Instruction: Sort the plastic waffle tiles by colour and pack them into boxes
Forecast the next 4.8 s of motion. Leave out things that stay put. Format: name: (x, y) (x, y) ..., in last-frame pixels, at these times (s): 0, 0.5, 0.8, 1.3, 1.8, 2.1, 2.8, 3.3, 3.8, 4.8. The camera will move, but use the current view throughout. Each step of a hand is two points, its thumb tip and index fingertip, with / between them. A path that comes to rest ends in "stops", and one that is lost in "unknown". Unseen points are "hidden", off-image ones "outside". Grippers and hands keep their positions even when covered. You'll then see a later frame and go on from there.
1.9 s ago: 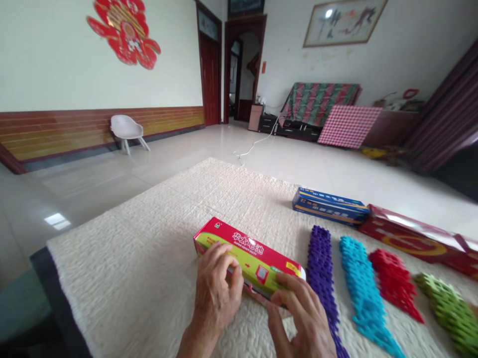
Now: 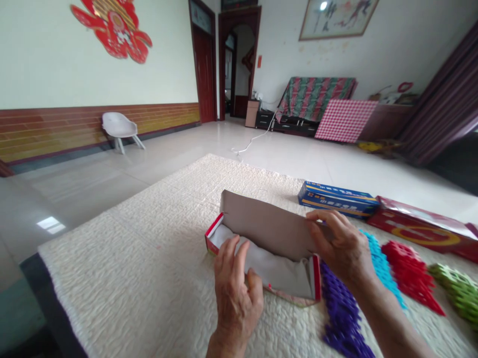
red and green cardboard box: (264, 256) (267, 258) (271, 261) (267, 248) (268, 245) (275, 243) (275, 238) (278, 234) (286, 234) (280, 236)
left hand: (245, 270)/(249, 243) (250, 268)/(254, 247) (256, 268)/(259, 252) (240, 247)/(238, 235) (244, 244)/(239, 228) (245, 241)/(238, 227) (231, 214)/(237, 210) (239, 208)/(241, 201) (257, 207)/(267, 199) (252, 210)/(261, 205)
right hand: (311, 223)/(309, 219) (299, 226)/(298, 233) (301, 249)/(298, 246) (304, 238)/(291, 234) (307, 234)/(293, 232) (319, 237)/(311, 229) (327, 266)/(323, 243) (323, 262)/(323, 241) (318, 258)/(321, 237) (325, 263)/(319, 237)

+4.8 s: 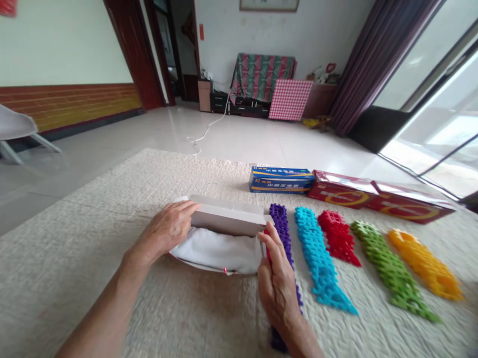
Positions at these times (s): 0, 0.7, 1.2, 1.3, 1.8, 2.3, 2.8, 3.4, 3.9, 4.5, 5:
red and green cardboard box: (220, 242) (219, 241) (222, 240) (222, 241) (220, 243) (223, 243) (221, 242) (220, 230) (220, 223) (219, 226) (219, 227)
purple open-centre square tile: hidden hidden hidden hidden hidden hidden hidden hidden hidden (294, 294) (236, 231)
left hand: (188, 217)/(202, 207) (187, 216)/(201, 206) (187, 215)/(202, 206) (190, 214)/(203, 208) (191, 216)/(201, 213) (191, 216)/(200, 212) (191, 215)/(198, 214) (193, 207)/(199, 209) (190, 205)/(201, 198) (179, 210)/(190, 199) (173, 209)/(189, 200)
right hand: (266, 261)/(258, 235) (267, 260)/(258, 236) (267, 259)/(259, 234) (267, 259)/(260, 235) (266, 260)/(259, 235) (266, 260)/(258, 233) (267, 260)/(257, 234) (264, 237)/(255, 218) (297, 275)/(292, 272) (295, 294)/(291, 290) (245, 222)/(244, 220)

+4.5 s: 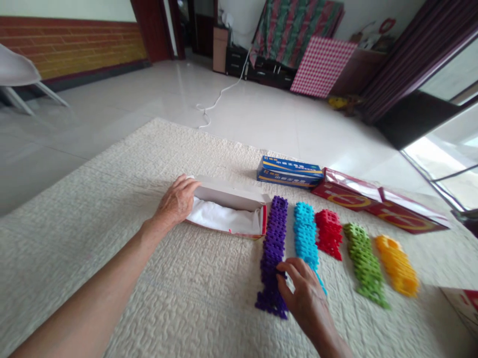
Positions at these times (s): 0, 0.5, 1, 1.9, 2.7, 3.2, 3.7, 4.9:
purple open-centre square tile: (281, 273) (243, 224) (195, 212) stops
small bunch of purple waffle tiles: hidden hidden hidden hidden (271, 300) hidden hidden (188, 207)
left hand: (192, 193)/(202, 184) (186, 191)/(201, 184) (180, 193)/(195, 182) (178, 191)/(192, 183) (180, 191)/(192, 183) (179, 190)/(190, 181) stops
right hand: (282, 274)/(279, 270) (252, 217)/(251, 215) (195, 207)/(197, 204) (232, 202)/(231, 206) (279, 292)/(280, 283) unknown

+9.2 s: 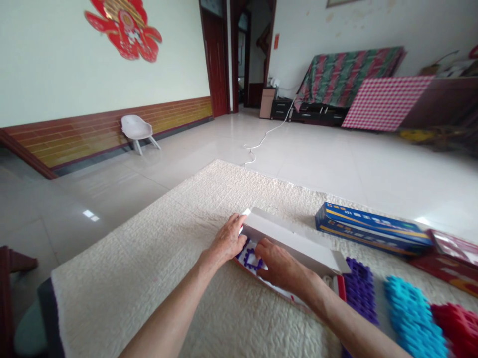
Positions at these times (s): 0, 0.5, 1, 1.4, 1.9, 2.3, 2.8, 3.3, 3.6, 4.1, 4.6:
red and green cardboard box: (291, 264) (292, 264) (283, 265) (282, 263) (281, 263) (283, 268) (287, 265) stops
purple solid square tile: hidden hidden outside outside outside outside outside (260, 255) (262, 262) (251, 258) (250, 256)
left hand: (241, 236)/(249, 216) (236, 229)/(242, 222) (238, 229)/(244, 226) (237, 229)/(242, 224) (236, 228)/(237, 225) (227, 227)/(231, 226) (245, 292)/(252, 294) (250, 296)/(258, 292) stops
right hand: (264, 268)/(258, 261) (260, 268)/(256, 261) (306, 274)/(303, 279) outside outside outside outside/(365, 335) (261, 262)/(257, 246) (261, 267)/(259, 255) (254, 261)/(253, 259) (256, 259)/(254, 260)

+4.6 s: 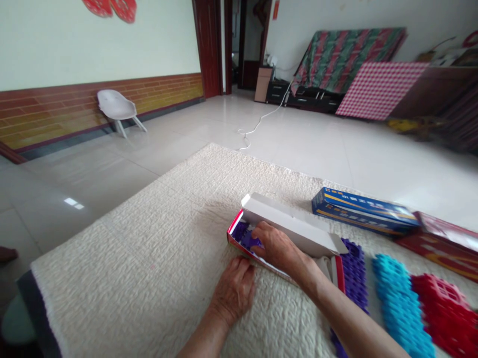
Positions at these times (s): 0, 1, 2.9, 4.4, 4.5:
purple solid square tile: (251, 241) (262, 246) hidden hidden hidden
purple solid square tile: hidden (351, 340) (248, 237) (256, 242) (256, 242)
left hand: (251, 278)/(258, 274) (250, 285)/(262, 273) (248, 281)/(255, 276) (232, 267)/(243, 261) (232, 267)/(244, 260)
right hand: (257, 243)/(255, 244) (336, 312)/(325, 302) (254, 231)/(240, 222) unknown

